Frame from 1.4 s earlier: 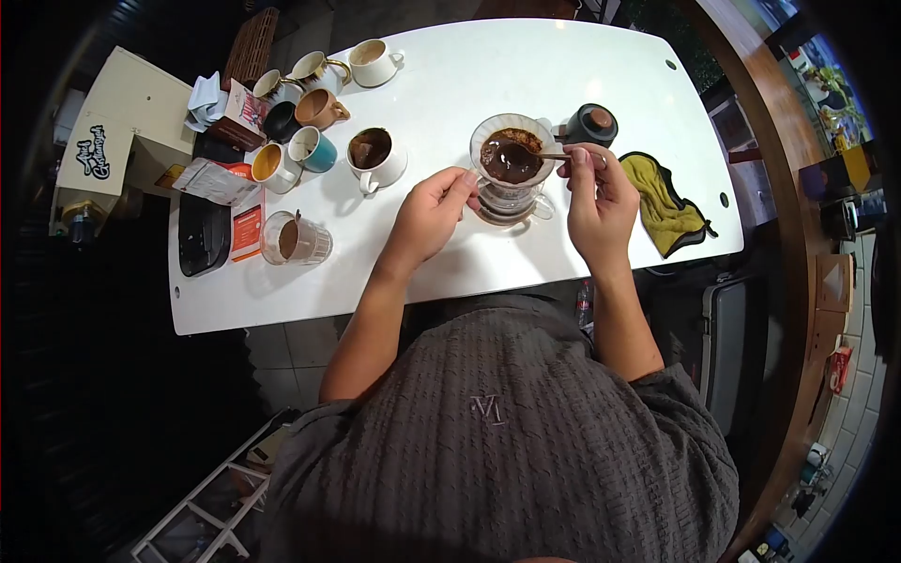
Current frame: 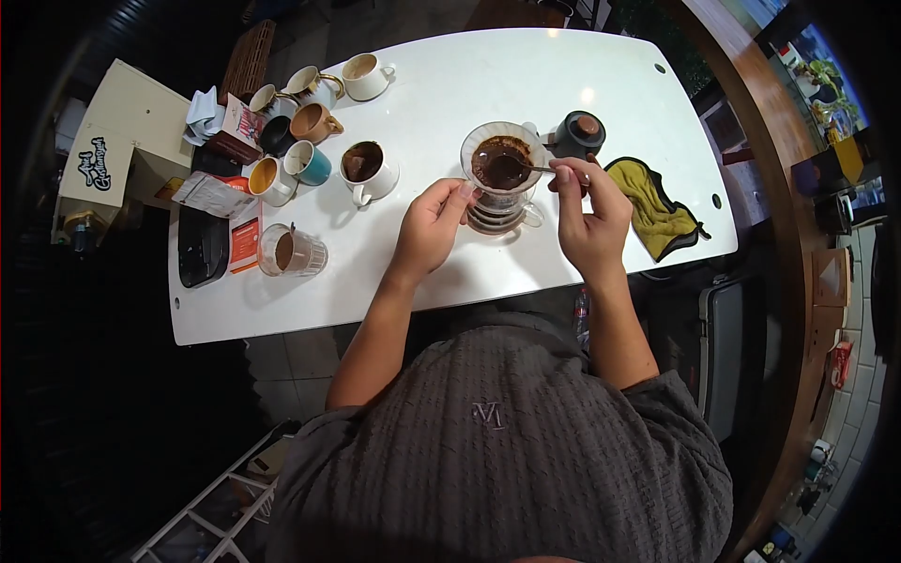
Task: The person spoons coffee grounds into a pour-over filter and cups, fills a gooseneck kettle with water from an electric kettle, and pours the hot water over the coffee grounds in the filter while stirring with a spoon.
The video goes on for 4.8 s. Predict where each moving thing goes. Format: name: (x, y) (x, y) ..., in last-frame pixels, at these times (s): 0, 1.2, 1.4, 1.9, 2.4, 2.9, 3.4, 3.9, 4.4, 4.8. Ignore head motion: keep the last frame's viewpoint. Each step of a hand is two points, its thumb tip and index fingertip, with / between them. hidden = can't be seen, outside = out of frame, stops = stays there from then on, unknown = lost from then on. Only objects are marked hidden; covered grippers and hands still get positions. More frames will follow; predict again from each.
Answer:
metal spoon: (541, 169) (531, 169) (538, 174) (534, 170) (539, 162) (538, 171) (530, 184) (532, 165) (533, 176) (529, 184)
right hand: (561, 170)/(558, 165) (539, 177)/(540, 169) (558, 175)/(555, 169) (551, 176)/(551, 166) (558, 170)/(556, 160) (553, 167)/(550, 167) (548, 193)/(548, 183) (546, 181)/(546, 168) (549, 178)/(547, 172) (543, 190)/(543, 182)

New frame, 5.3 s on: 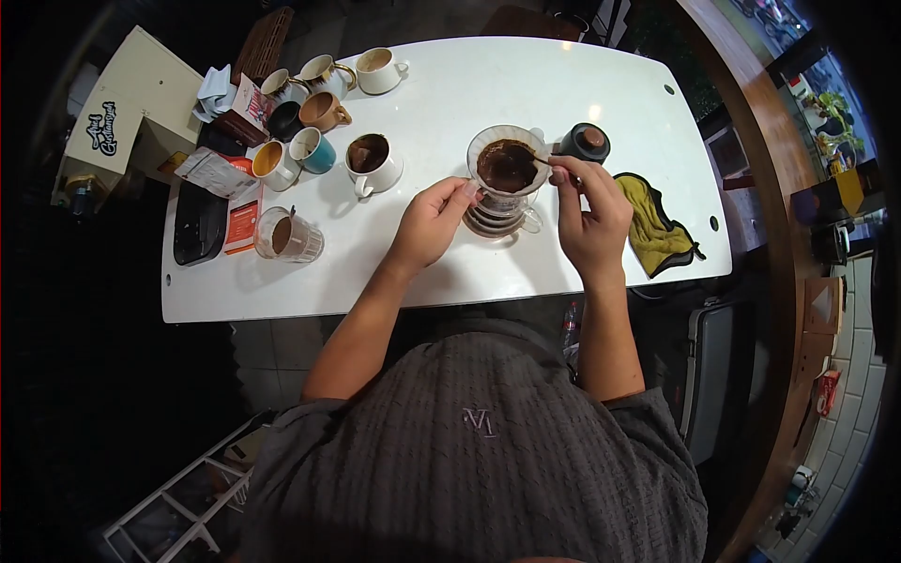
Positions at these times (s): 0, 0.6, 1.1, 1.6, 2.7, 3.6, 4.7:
metal spoon: (542, 162) (542, 176) (550, 179) stops
black gooseneck kettle: (584, 146) (584, 146) (584, 146) (585, 146) (603, 120) (582, 111) (633, 139)
left hand: (468, 186)/(479, 201) (468, 184)/(479, 200) (464, 182)/(474, 197) (465, 186)/(471, 194) (437, 182)/(448, 192) (426, 177)/(443, 193) (439, 171)/(455, 190)
right hand: (557, 172)/(558, 163) (555, 175)/(556, 170) (605, 177)/(619, 188) (597, 173)/(585, 187) (622, 152)/(607, 164) (612, 157)/(598, 155) (662, 193)/(647, 183)

